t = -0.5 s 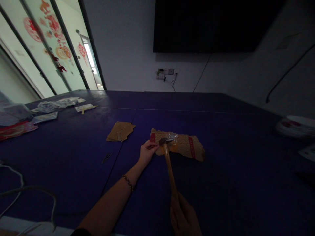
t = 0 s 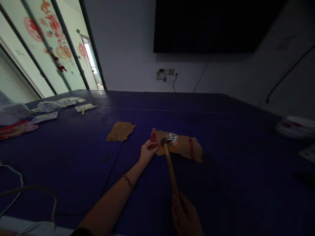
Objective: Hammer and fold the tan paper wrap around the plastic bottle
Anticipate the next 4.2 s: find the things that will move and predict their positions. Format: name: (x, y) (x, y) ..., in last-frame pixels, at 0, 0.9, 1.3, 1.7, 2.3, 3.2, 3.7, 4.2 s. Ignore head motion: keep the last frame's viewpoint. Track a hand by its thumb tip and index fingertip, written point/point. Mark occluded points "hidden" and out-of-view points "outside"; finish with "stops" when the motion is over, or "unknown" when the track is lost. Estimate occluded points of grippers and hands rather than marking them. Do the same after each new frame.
wooden-handled hammer: (170, 168) (168, 167) (167, 166) (170, 167) (167, 165) (167, 163) (167, 163) (166, 166)
left hand: (160, 147)/(159, 147) (159, 147)/(159, 141) (159, 147)/(158, 141) (159, 146)/(158, 140) (158, 147)/(158, 140) (158, 147)/(157, 139) (159, 148)/(157, 137) (157, 147)/(155, 137)

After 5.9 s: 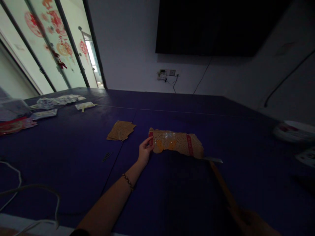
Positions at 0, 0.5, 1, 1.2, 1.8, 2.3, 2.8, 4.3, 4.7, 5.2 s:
wooden-handled hammer: hidden hidden (220, 182) (225, 189) stops
tan cardboard wrap with red tape: (176, 142) (177, 143) (178, 144) (177, 144) (175, 139) (180, 149) (176, 148) stops
left hand: (155, 147)/(153, 137) (155, 147)/(154, 137) (156, 148)/(154, 138) (156, 148)/(155, 138) (153, 145)/(151, 137) (153, 145)/(155, 143) (112, 152)/(109, 154) (115, 147)/(114, 145) (129, 151)/(131, 151) (132, 153)/(134, 155)

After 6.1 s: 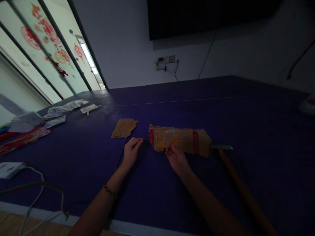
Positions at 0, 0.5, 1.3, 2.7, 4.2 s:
small dark nail: (144, 140) (155, 135) (157, 136) stops
left hand: (142, 142)/(145, 143) (153, 136)/(156, 136) (155, 137)/(157, 136) stops

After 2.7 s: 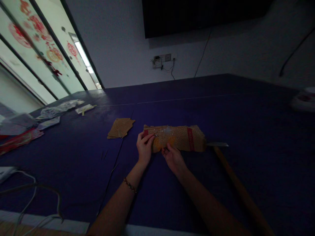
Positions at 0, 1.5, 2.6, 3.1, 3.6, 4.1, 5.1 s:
wooden-handled hammer: (233, 176) (233, 176) hidden hidden (170, 161) (168, 160) (165, 159)

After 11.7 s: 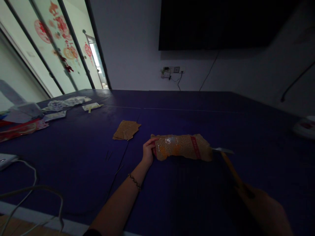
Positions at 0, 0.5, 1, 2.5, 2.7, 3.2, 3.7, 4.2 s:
wooden-handled hammer: (233, 171) (232, 172) (232, 176) (239, 184) stops
small dark nail: hidden hidden hidden hidden hidden (146, 149) (151, 142) (152, 140)
left hand: (155, 147)/(158, 140) (156, 148)/(159, 141) (157, 148)/(160, 141) (118, 169)/(118, 172) (117, 170)/(118, 173) (144, 148)/(142, 147) (149, 139)/(147, 140) (150, 142)/(148, 142)
right hand: (236, 188)/(238, 190) (236, 187)/(236, 189) (232, 186)/(236, 182) (175, 155)/(177, 152) stops

